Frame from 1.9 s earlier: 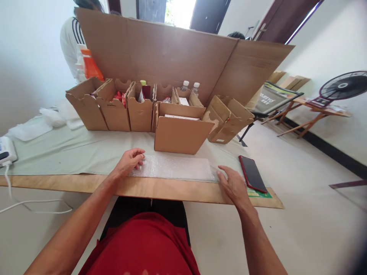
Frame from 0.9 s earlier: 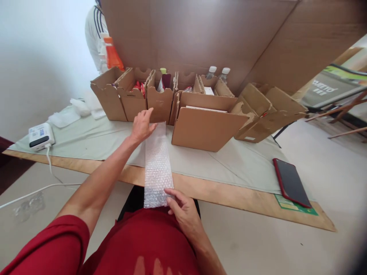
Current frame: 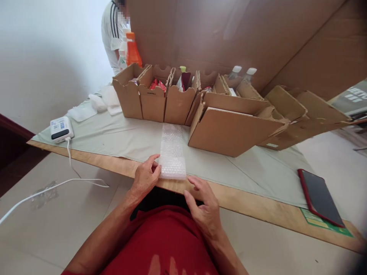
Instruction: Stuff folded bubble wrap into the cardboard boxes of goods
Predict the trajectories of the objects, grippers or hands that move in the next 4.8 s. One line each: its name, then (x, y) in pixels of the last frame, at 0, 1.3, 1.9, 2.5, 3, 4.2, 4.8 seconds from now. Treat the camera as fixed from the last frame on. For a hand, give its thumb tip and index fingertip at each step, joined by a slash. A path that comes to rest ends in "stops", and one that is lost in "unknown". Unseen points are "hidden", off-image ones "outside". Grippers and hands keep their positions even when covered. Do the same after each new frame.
bubble wrap strip: (173, 154) (169, 159) (167, 163) (169, 160) (169, 184) (271, 95) (211, 103)
cardboard box with white carton: (229, 126) (229, 126) (229, 126) (229, 126) (229, 126) (238, 123) (233, 122)
left hand: (158, 165)/(160, 156) (161, 180)/(166, 171) (159, 179)/(162, 169) (153, 168)/(152, 162) (169, 188)/(170, 175) (210, 126)/(215, 124) (210, 126)/(216, 124)
right hand: (188, 190)/(186, 179) (179, 179)/(171, 175) (179, 178)/(174, 172) (179, 172)/(175, 166) (181, 190)/(179, 188) (284, 104)/(283, 97) (219, 97)/(212, 107)

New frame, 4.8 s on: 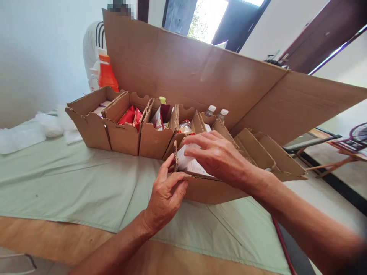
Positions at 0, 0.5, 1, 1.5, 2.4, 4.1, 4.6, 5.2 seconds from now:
bubble wrap strip: (185, 156) (182, 165) (182, 166) (186, 164) (186, 164) hidden hidden hidden
cardboard box with white carton: (209, 177) (210, 179) (209, 179) (215, 178) (188, 175) (257, 191) (243, 159) (243, 159)
left hand: (184, 182)/(191, 180) (184, 181)/(190, 178) (183, 180)/(190, 178) (170, 188)/(165, 162) (164, 195)/(150, 173) outside/(257, 234) (234, 220)/(238, 201) outside
right hand: (193, 150)/(187, 156) (185, 160)/(179, 164) (186, 163)/(176, 165) (280, 189)/(272, 183) (229, 210)/(226, 195) unknown

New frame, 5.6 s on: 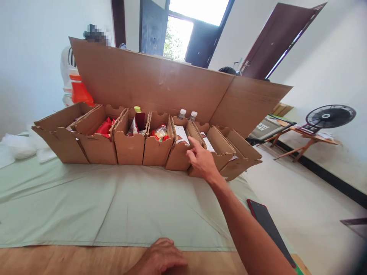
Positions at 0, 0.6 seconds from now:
cardboard box with white carton: (182, 145) (194, 208)
left hand: outside/(192, 270) outside/(173, 270)
right hand: (189, 153)/(185, 143) outside

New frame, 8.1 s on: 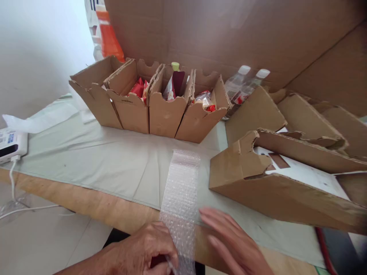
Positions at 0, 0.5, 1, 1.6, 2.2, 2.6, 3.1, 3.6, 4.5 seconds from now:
bubble wrap strip: (181, 206) (179, 212) (184, 192) (184, 186) (179, 186) (178, 184) (178, 186) (175, 191) (177, 214)
left hand: (166, 263)/outside (158, 264)/(168, 273) (178, 190)/(178, 181) (163, 189)/(171, 172) (164, 205)/(174, 198) (166, 199)/(172, 189) (167, 188)/(172, 181) (165, 194)/(171, 187) (173, 211)/(166, 181)
right hand: (199, 232)/(189, 214) (180, 168)/(179, 156) (197, 221)/(196, 193) (194, 222)/(194, 204) (192, 214)/(185, 206) (189, 215)/(183, 206) (190, 211)/(186, 197) (187, 207)/(185, 193) (190, 228)/(187, 200)

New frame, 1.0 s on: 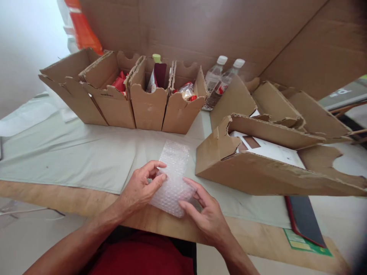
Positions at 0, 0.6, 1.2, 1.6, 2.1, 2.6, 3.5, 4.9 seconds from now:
cardboard box with white carton: (264, 159) (264, 159) (264, 159) (264, 159) (264, 159) (264, 159) (264, 159) (261, 173)
bubble wrap strip: (172, 180) (172, 175) (168, 175) (167, 173) (167, 175) (164, 180) (166, 200) (232, 150)
left hand: (164, 176)/(165, 170) (153, 179)/(159, 163) (153, 193)/(162, 185) (155, 187)/(160, 177) (156, 178)/(160, 171) (154, 183)/(159, 176) (161, 197)/(154, 172) (232, 165)/(242, 129)
right hand: (183, 203)/(183, 179) (181, 204)/(181, 189) (179, 197)/(173, 191) (177, 199)/(171, 192) (177, 196)/(174, 184) (174, 192)/(172, 179) (177, 209)/(174, 185) (234, 139)/(242, 148)

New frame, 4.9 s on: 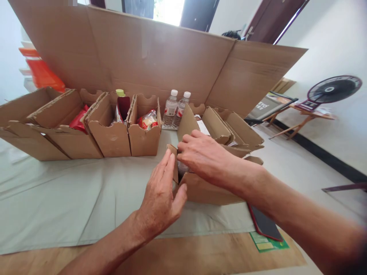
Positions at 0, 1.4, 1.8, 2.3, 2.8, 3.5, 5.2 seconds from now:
cardboard box with white carton: (212, 182) (206, 179) (213, 156) (182, 158) (163, 167) (175, 148) (166, 128)
bubble wrap strip: (182, 167) (168, 169) (168, 169) (168, 169) (168, 169) (168, 169) hidden
left hand: (180, 183)/(178, 153) (167, 202)/(161, 174) (160, 192)/(156, 162) (143, 199)/(132, 165) (154, 234)/(142, 199) (181, 216)/(179, 180) (171, 258)/(173, 249)
right hand: (181, 158)/(188, 165) (225, 204)/(223, 194) (238, 188)/(234, 177) (218, 167)/(212, 151) (189, 162)/(193, 149) (197, 160)/(188, 156) (148, 134)/(144, 133)

